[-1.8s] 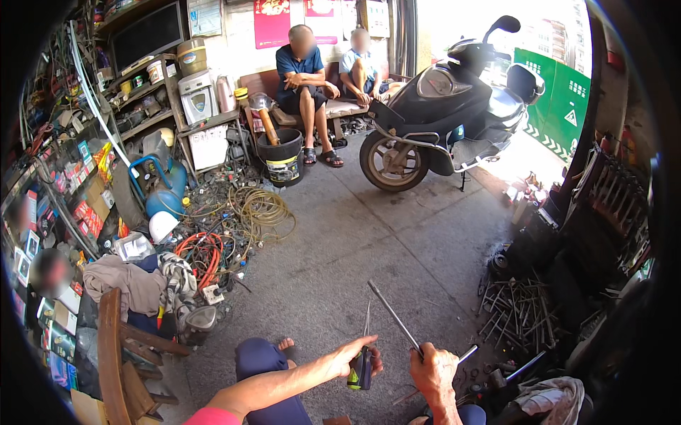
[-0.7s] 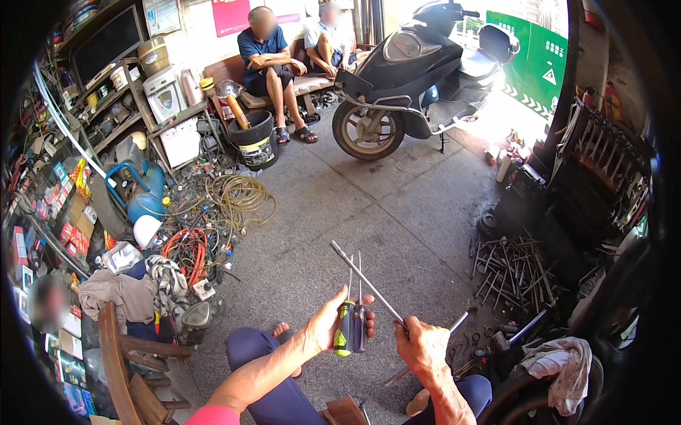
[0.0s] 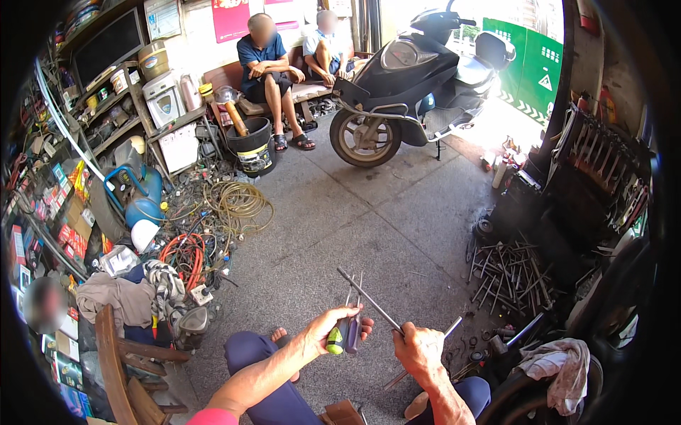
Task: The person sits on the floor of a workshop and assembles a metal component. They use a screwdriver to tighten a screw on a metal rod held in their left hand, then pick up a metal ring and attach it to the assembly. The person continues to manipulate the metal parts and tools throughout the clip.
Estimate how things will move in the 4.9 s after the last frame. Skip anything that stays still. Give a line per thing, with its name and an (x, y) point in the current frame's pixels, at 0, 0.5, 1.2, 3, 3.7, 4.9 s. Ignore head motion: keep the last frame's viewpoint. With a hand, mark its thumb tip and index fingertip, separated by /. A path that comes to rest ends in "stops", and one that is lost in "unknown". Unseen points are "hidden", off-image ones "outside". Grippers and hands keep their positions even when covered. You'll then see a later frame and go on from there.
pair of screwdrivers with green and purple handles: (348, 318) (349, 317) (352, 312) (354, 318) (300, 259) (288, 268)
metal T-handle socket wrench: (383, 312) (386, 296) (395, 302) (405, 302) (444, 293) (427, 328)
left hand: (355, 309)/(364, 309) (356, 319)/(362, 303) (355, 319)/(368, 298) (358, 324)/(370, 306) (287, 266)/(297, 254) (279, 267)/(290, 260)
right hand: (395, 334)/(406, 339) (401, 325)/(410, 333) (404, 328)/(415, 336) (414, 324)/(426, 333) (462, 324)/(467, 318) (458, 347)/(460, 342)

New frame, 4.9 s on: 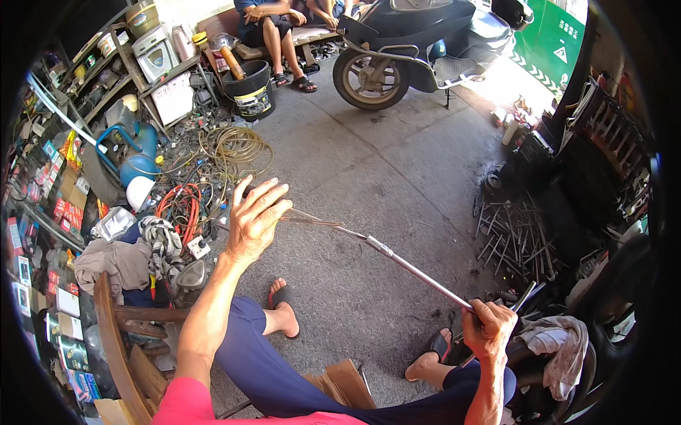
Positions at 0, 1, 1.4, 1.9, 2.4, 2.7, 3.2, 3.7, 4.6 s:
pair of screwdrivers with green and purple handles: (285, 212) (297, 223) (296, 220) (294, 221) (296, 214) (289, 216) (300, 222) (311, 233) (319, 235)
metal T-handle socket wrench: (438, 287) (422, 292) (422, 293) (418, 292) (434, 285) (436, 283) (431, 285) (423, 299) (430, 293)
left hand: (275, 211)/(287, 203) (295, 225)/(302, 216) (292, 226)/(303, 218) (291, 230)/(301, 221) (289, 219)/(300, 210) (282, 222)/(292, 211) (297, 225)/(306, 215) (303, 238)/(319, 228) (313, 241)/(330, 229)
right hand: (470, 311)/(473, 306) (454, 317)/(460, 316) (454, 317)/(458, 315) (448, 316)/(455, 320) (461, 308)/(465, 299) (466, 312)/(470, 309) (464, 310)/(468, 309) (457, 322)/(460, 318) (461, 314)/(467, 311)

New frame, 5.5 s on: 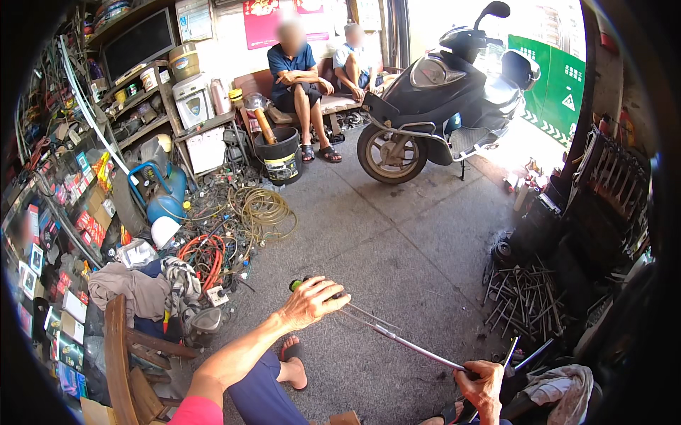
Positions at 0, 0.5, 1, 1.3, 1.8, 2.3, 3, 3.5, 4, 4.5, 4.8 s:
pair of screwdrivers with green and purple handles: (340, 301) (334, 294) (331, 291) (330, 289) (336, 301) (335, 297) (335, 297) (336, 296) (336, 299) (342, 306) (343, 314)
left hand: (333, 306)/(348, 299) (328, 297)/(341, 290) (325, 295)/(339, 287) (321, 291)/(335, 284) (329, 307)/(342, 297) (329, 301)/(342, 294) (331, 303)/(342, 296) (332, 302)/(342, 294) (330, 303)/(341, 295) (335, 313)/(347, 303) (336, 318)/(345, 312)

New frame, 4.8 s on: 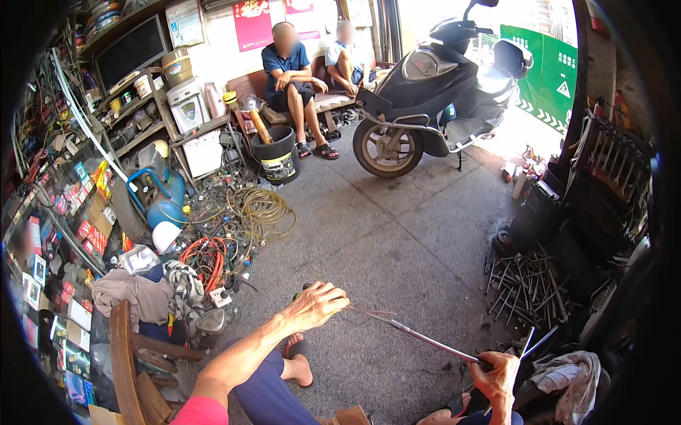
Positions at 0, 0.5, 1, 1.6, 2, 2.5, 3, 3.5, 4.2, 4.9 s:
pair of screwdrivers with green and purple handles: (344, 306) (343, 311) (342, 312) (335, 300) (366, 338) (368, 322) (348, 310) (340, 296) (326, 298) (329, 305)
metal T-handle socket wrench: (447, 347) (446, 349) (445, 350) (464, 334) (433, 344) (442, 318) (442, 307) (437, 327) (423, 348) (422, 353)
left hand: (337, 311)/(346, 304) (341, 318)/(344, 311) (338, 318)/(345, 311) (334, 309)/(334, 302) (376, 346)/(377, 348) (378, 327)/(381, 330) (361, 314)/(365, 310) (339, 304)/(342, 295) (322, 304)/(333, 299) (325, 308)/(333, 303)
right hand: (473, 364)/(480, 360) (474, 365)/(481, 360) (474, 365)/(480, 360) (484, 358)/(490, 356) (453, 365)/(459, 360) (455, 345)/(460, 346) (455, 337)/(459, 337) (457, 352)/(461, 351) (451, 368)/(456, 364) (448, 370)/(452, 370)

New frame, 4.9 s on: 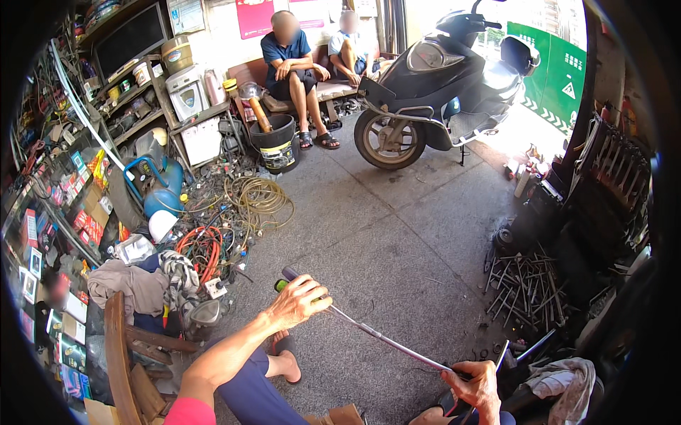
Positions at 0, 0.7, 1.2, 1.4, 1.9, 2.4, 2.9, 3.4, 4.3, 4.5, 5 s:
pair of screwdrivers with green and purple handles: (323, 303) (326, 303) (322, 294) (317, 288) (345, 333) (350, 320) (345, 313) (341, 309) (345, 321) (354, 324) (345, 313)
metal T-handle socket wrench: (418, 356) (422, 355) (433, 346) (449, 337) (439, 320) (420, 344) (413, 372) (412, 373) (428, 313) (406, 328) (419, 334)
left hand: (320, 306)/(328, 301) (323, 305)/(330, 299) (314, 297)/(324, 291) (310, 292)/(320, 285) (358, 333)/(360, 341) (358, 314)/(362, 314) (345, 301)/(350, 304) (345, 303)/(358, 300) (355, 314)/(360, 323) (359, 316)/(367, 328) (352, 312)/(354, 301)
right hand: (444, 375)/(448, 374) (447, 373)/(452, 372) (455, 365)/(463, 363) (464, 359)/(472, 360) (452, 348)/(457, 351) (432, 360)/(442, 365) (425, 378)/(434, 376) (424, 379)/(434, 375) (435, 346)/(446, 355) (422, 354)/(436, 363) (432, 355)/(447, 365)

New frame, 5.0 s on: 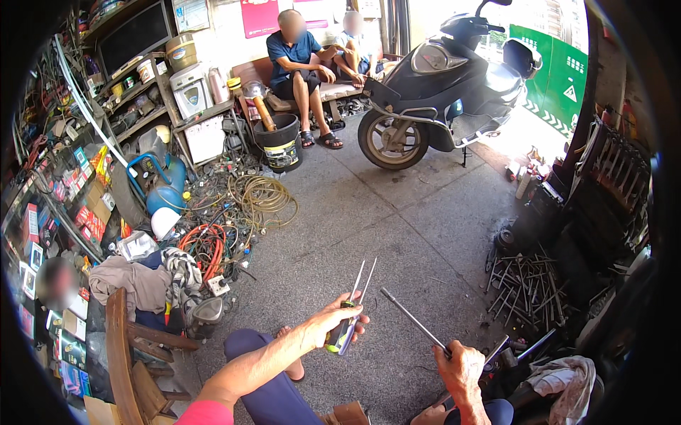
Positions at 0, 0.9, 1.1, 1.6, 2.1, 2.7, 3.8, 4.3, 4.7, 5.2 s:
pair of screwdrivers with green and purple handles: (351, 308) (316, 260) (322, 263) (325, 269) (327, 279) (323, 284) (330, 284) stops
metal T-handle socket wrench: (425, 329) (447, 317) (444, 321) (439, 330) (430, 344) (419, 350) (441, 339) (441, 342) (440, 342) (447, 344)
left hand: (359, 307)/(360, 296) (314, 264)/(316, 258) (319, 268)/(323, 261) (319, 272)/(325, 267) (324, 281)/(329, 278) (321, 283)/(326, 283) (322, 287)/(334, 281) stops
right hand: (437, 350)/(451, 360) (462, 345)/(471, 347) (461, 348)/(470, 352) (459, 354)/(469, 356) (452, 364)/(462, 365) (444, 372)/(449, 371) (466, 363)/(470, 362) (467, 365)/(472, 363) stops

